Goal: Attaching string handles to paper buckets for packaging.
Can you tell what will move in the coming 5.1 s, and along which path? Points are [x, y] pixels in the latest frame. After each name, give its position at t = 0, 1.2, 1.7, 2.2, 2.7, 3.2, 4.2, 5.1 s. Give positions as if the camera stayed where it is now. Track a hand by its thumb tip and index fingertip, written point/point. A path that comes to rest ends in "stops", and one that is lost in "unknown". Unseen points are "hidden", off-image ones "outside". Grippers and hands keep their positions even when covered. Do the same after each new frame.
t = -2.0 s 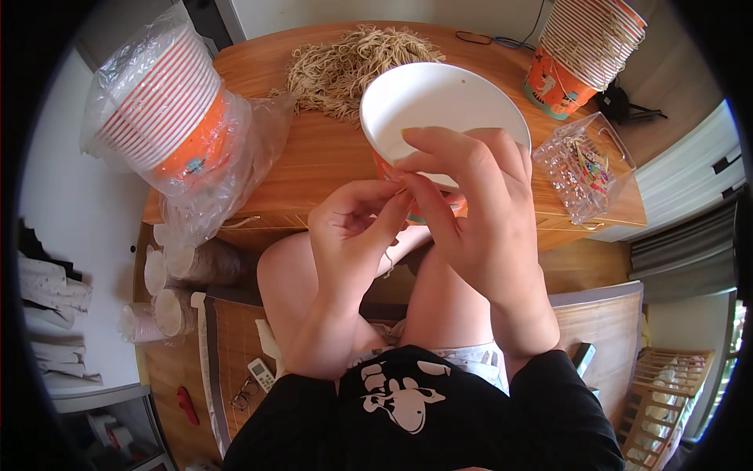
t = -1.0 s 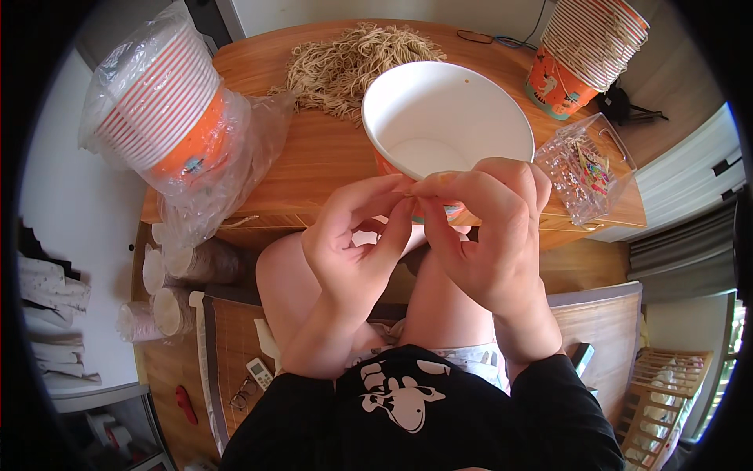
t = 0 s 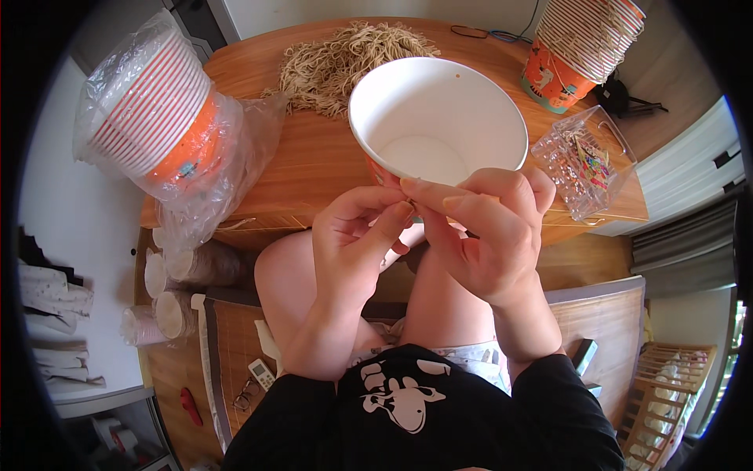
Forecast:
beige string: [409, 201] [425, 190] [425, 192] [428, 190] [434, 224] [445, 216] [453, 231] [456, 224]
left hand: [393, 207]/[402, 196] [410, 202]/[411, 189] [406, 197]/[413, 187] [407, 204]/[410, 181] [426, 200]/[434, 178] [429, 201]/[439, 181] [436, 209]/[444, 197] [443, 207]/[449, 200]
right hand: [423, 208]/[439, 189] [435, 187]/[470, 158] [425, 201]/[462, 157] [434, 190]/[480, 168] [439, 235]/[462, 230] [459, 241]/[516, 238] [444, 279]/[478, 253] [461, 227]/[475, 225]

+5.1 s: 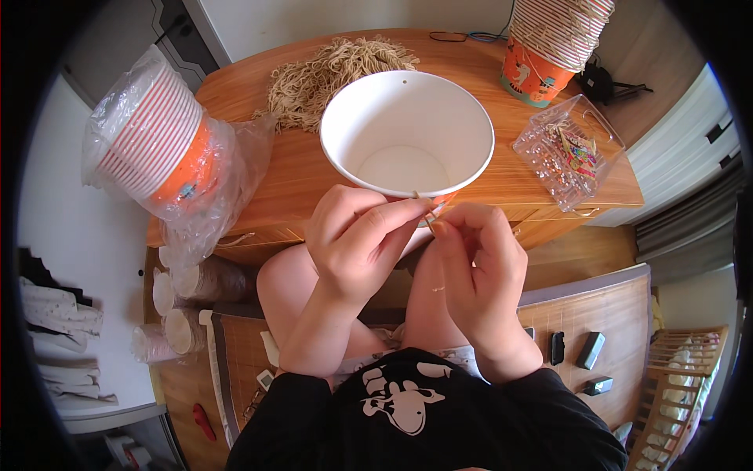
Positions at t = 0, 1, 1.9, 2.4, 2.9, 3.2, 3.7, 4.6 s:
orange paper bucket: [406, 139] [441, 186] [426, 173] [378, 148] [391, 149] [386, 149] [375, 149] [387, 145]
beige string: [431, 224] [498, 299] [444, 172] [431, 190] [441, 233] [421, 216] [374, 245] [346, 185]
left hand: [420, 209]/[420, 201] [463, 288]/[394, 246] [452, 298]/[459, 316] [366, 223]/[382, 222] [276, 225]/[302, 238] [350, 243]/[362, 269] [357, 250]/[378, 246] [340, 192]/[348, 198]
right hand: [435, 226]/[448, 222] [603, 356]/[608, 351] [457, 248]/[451, 235] [434, 242]/[426, 220] [469, 235]/[469, 225] [444, 258]/[445, 236] [383, 247]/[369, 236] [379, 202]/[369, 181]

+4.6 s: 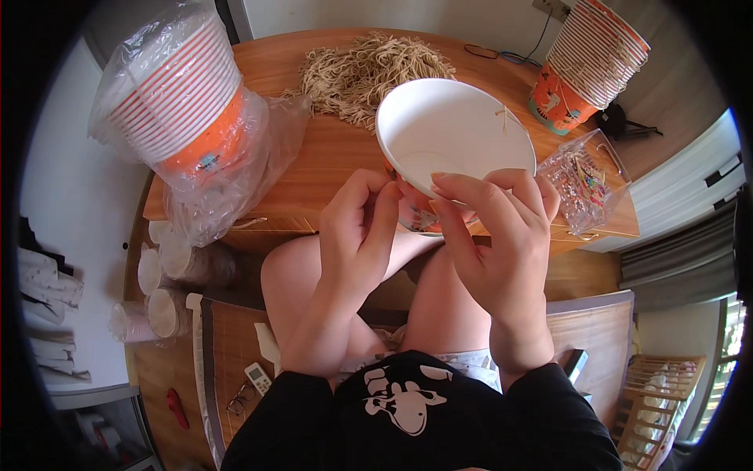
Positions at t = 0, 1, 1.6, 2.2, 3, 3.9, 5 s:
orange paper bucket: [453, 151] [460, 147] [489, 162] [485, 165] [475, 158] [473, 151] [477, 145]
beige string: [397, 183] [414, 173] [449, 194] [455, 205] [452, 228] [469, 221] [461, 222]
left hand: [390, 188]/[396, 196] [421, 183]/[414, 181] [434, 173]/[446, 194] [443, 196]/[449, 208] [444, 233]/[442, 221] [456, 242]/[457, 227] [448, 237]/[445, 225]
right hand: [442, 205]/[441, 184] [444, 159]/[425, 134] [456, 237]/[473, 220] [470, 238]/[490, 219] [458, 265]/[473, 245] [488, 240]/[487, 210] [478, 236]/[477, 210]

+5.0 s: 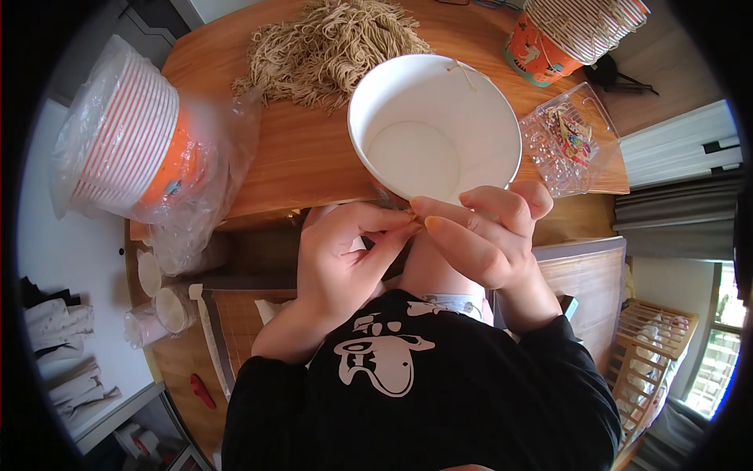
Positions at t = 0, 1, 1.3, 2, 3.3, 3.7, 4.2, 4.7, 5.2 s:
orange paper bucket: [433, 134] [433, 131] [432, 133] [434, 135] [436, 132] [437, 130] [443, 131] [464, 134] [476, 136]
beige string: [419, 220] [419, 213] [415, 212] [418, 213] [436, 225] [439, 207] [443, 214] [462, 208] [460, 206]
left hand: [409, 230]/[405, 220] [399, 213]/[401, 206] [401, 219]/[404, 209] [398, 216]/[395, 207] [411, 200]/[425, 189] [417, 205]/[425, 191] [419, 208]/[431, 201] [425, 202]/[434, 197] [436, 201]/[444, 197]
right hand: [436, 235]/[428, 220] [438, 210]/[462, 215] [430, 218]/[434, 207] [430, 211]/[453, 204] [443, 255]/[473, 238] [452, 216]/[479, 204] [457, 235]/[489, 217] [478, 229]/[520, 218] [480, 228]/[494, 213]

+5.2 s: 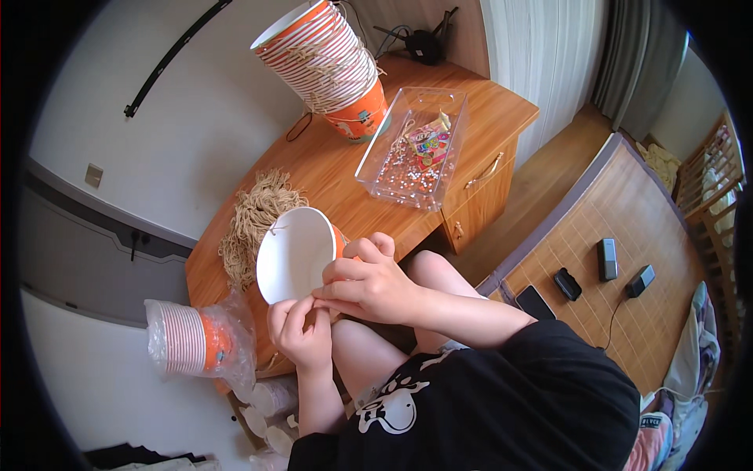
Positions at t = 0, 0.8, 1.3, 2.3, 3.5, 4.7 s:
orange paper bucket: [301, 256] [262, 223] outside [291, 26] [273, 38] [273, 38]
beige string: [315, 300] [276, 235] outside hidden hidden hidden
orange paper bucket: hidden hidden hidden hidden [164, 337] [236, 307]
left hand: [319, 301]/[313, 299] [253, 263]/[243, 266] [228, 3]/[220, 5] [285, 54]/[252, 44] [173, 361]/[176, 359] [235, 345]/[227, 338]
right hand: [325, 307]/[322, 295] [367, 301]/[350, 268] [408, 311]/[405, 299] [411, 307]/[412, 302] [300, 188]/[305, 183] [349, 276]/[350, 276]

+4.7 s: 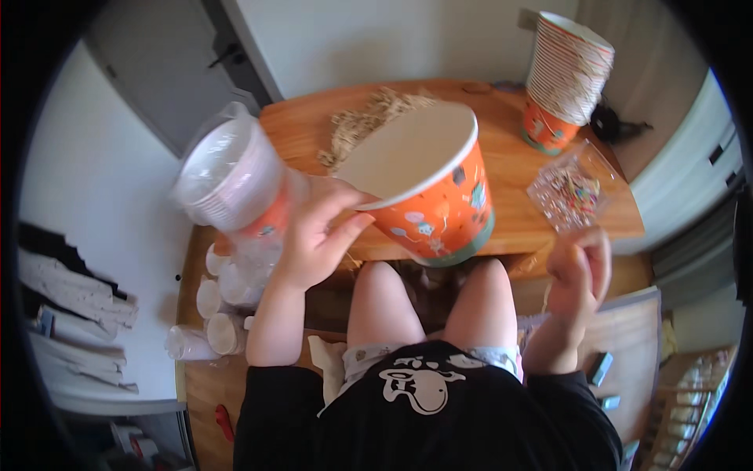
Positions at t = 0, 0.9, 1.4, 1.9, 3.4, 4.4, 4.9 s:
orange paper bucket: [421, 183] [453, 202] stops
beige string: [551, 283] [439, 291] [451, 311] [463, 286] [443, 254] [440, 252] [439, 259]
left hand: [363, 219]/[363, 204] [431, 276]/[453, 288] [444, 281]/[440, 305] [463, 287]/[464, 293] [446, 257]/[443, 253] [445, 256]/[437, 257] [448, 263]/[434, 259]
right hand: [572, 246]/[571, 247] [444, 326]/[451, 315] [455, 320]/[469, 296] [469, 286]/[475, 282] [476, 254]/[470, 239] [461, 237]/[459, 237] [456, 244]/[455, 239]

